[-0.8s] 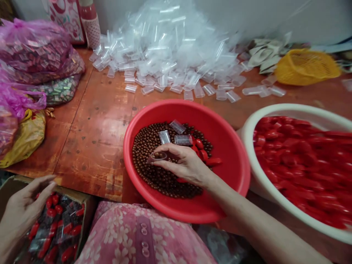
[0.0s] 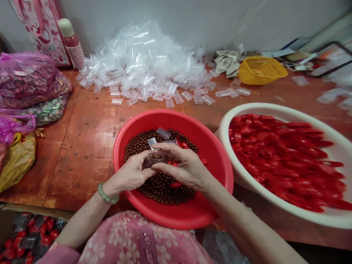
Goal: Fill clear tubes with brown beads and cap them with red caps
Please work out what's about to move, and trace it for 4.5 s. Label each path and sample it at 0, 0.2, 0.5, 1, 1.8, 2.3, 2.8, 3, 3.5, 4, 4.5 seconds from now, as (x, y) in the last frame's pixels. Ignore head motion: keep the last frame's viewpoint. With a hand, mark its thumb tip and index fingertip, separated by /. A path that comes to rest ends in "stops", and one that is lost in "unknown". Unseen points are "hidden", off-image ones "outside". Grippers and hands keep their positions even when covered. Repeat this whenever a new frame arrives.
clear plastic tube: (156, 158) (154, 160) (152, 160) (151, 160) (150, 160) (137, 148) (138, 146) (139, 144) (145, 147) (140, 148) (141, 150)
red plastic cap: hidden hidden hidden hidden hidden hidden hidden hidden hidden (174, 147) (152, 132)
left hand: (160, 171)/(167, 156) (161, 172)/(167, 157) (162, 171)/(168, 158) (163, 173)/(167, 162) (156, 178)/(157, 167) (146, 150)/(149, 143) (149, 148)/(150, 145) (150, 146)/(150, 143) (152, 153)/(154, 144) (142, 163)/(152, 143) (141, 159)/(155, 146)
right hand: (155, 165)/(147, 150) (154, 165)/(145, 153) (155, 164)/(147, 153) (154, 163)/(158, 158) (150, 166)/(158, 157) (163, 154)/(165, 152) (176, 137)/(175, 138) (222, 135)/(224, 138) (177, 166)/(175, 167) (173, 154)/(171, 149) (158, 137)/(155, 131)

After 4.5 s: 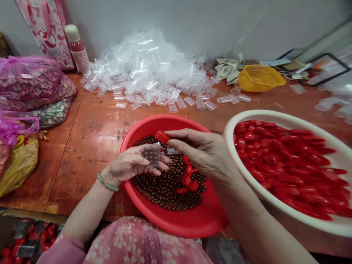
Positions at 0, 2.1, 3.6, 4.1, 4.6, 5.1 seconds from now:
clear plastic tube: (151, 155) (138, 154) (137, 155) (139, 156) (121, 160) hidden
red plastic cap: (162, 137) (145, 145) (142, 144) (142, 146) (126, 151) (77, 184)
left hand: (152, 164)/(165, 151) (136, 131)/(148, 158) (142, 136)/(154, 152) (143, 139)/(148, 154) (124, 142)/(132, 147) (111, 128)/(112, 128)
right hand: (169, 142)/(165, 136) (140, 162)/(141, 138) (139, 163)/(140, 135) (139, 164)/(137, 141) (139, 163)/(132, 143) (171, 139)/(165, 138)

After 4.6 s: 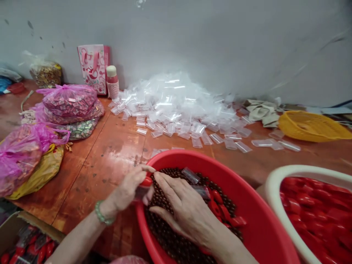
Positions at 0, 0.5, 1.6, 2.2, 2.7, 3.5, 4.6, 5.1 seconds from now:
clear plastic tube: (142, 192) hidden (85, 195) stops
red plastic cap: (146, 181) (88, 202) stops
clear plastic tube: hidden (180, 181) (160, 206) (181, 205) (190, 207) (183, 207) (192, 215) (185, 211)
red plastic cap: hidden hidden hidden hidden hidden (200, 216) (205, 217) (207, 199)
left hand: (146, 172)/(152, 178) (131, 150)/(132, 150) (152, 155)/(153, 152) (180, 209)/(187, 192) (191, 211)/(198, 206) (196, 219)/(193, 214) (186, 216)/(208, 215) (201, 227)/(195, 214)
right hand: (158, 198)/(154, 175) (195, 177)/(188, 174) (159, 221)/(152, 208) (181, 216)/(171, 212) (225, 238)/(217, 236) (202, 224)/(191, 210) (203, 220)/(201, 208) (205, 202)/(209, 193)

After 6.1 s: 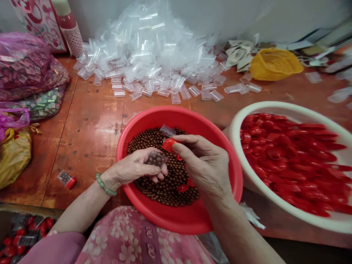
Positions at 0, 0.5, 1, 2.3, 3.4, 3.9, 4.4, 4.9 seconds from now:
clear plastic tube: (156, 159) (155, 157) (157, 157) (153, 164) (151, 165) (118, 158) hidden hidden
red plastic cap: (169, 145) (176, 151) (159, 148) (155, 152) (147, 153) (119, 156) (75, 167) (75, 167)
left hand: (168, 171)/(165, 165) (166, 168)/(166, 160) (168, 166)/(165, 165) (146, 134)/(164, 169) (145, 144)/(154, 157) (113, 149)/(122, 160) unknown
right hand: (171, 145)/(170, 140) (180, 152)/(178, 146) (163, 147)/(164, 147) (159, 152)/(158, 153) (144, 170)/(143, 149) (146, 169)/(139, 154) (167, 146)/(165, 143) (166, 143)/(167, 140)

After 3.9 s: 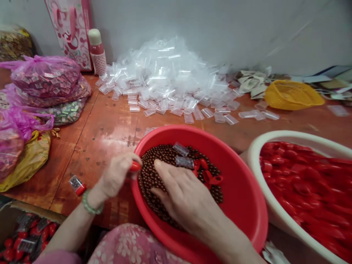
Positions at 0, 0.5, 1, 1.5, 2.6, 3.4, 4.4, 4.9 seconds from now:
clear plastic tube: (129, 169) hidden hidden hidden (78, 170) stops
red plastic cap: (135, 166) (87, 172) stops
clear plastic tube: (184, 162) (181, 159) (185, 154) (163, 173) (179, 182) (180, 176) (175, 185) (171, 171)
red plastic cap: hidden hidden hidden hidden hidden (204, 165) (195, 184) (186, 174)
right hand: (162, 183)/(157, 167) (182, 163)/(179, 159) (180, 160)/(182, 157) (158, 170)/(165, 173) (168, 177)/(165, 184) (200, 173)/(199, 161) (177, 193)/(189, 190) (184, 181)/(172, 172)

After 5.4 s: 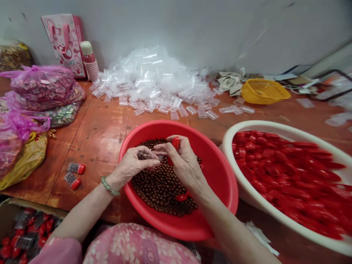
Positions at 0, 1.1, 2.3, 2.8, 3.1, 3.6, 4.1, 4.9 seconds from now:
clear plastic tube: (146, 157) (142, 155) (150, 155) (151, 158) (151, 161) (148, 158) (142, 156) (141, 163)
red plastic cap: (175, 144) (156, 152) (153, 144) (153, 151) (154, 154) (151, 150) (143, 148) (144, 149)
left hand: (163, 164)/(154, 161) (160, 160)/(152, 158) (160, 162)/(163, 161) (161, 164)/(157, 168) (162, 166)/(158, 170) (157, 162)/(155, 166) (147, 157)/(149, 165) (145, 150)/(148, 164)
right hand: (165, 143)/(165, 140) (171, 133)/(162, 138) (153, 143)/(153, 141) (154, 151)/(152, 148) (155, 154)/(152, 152) (153, 151)/(149, 148) (139, 168)/(140, 142) (136, 166)/(139, 143)

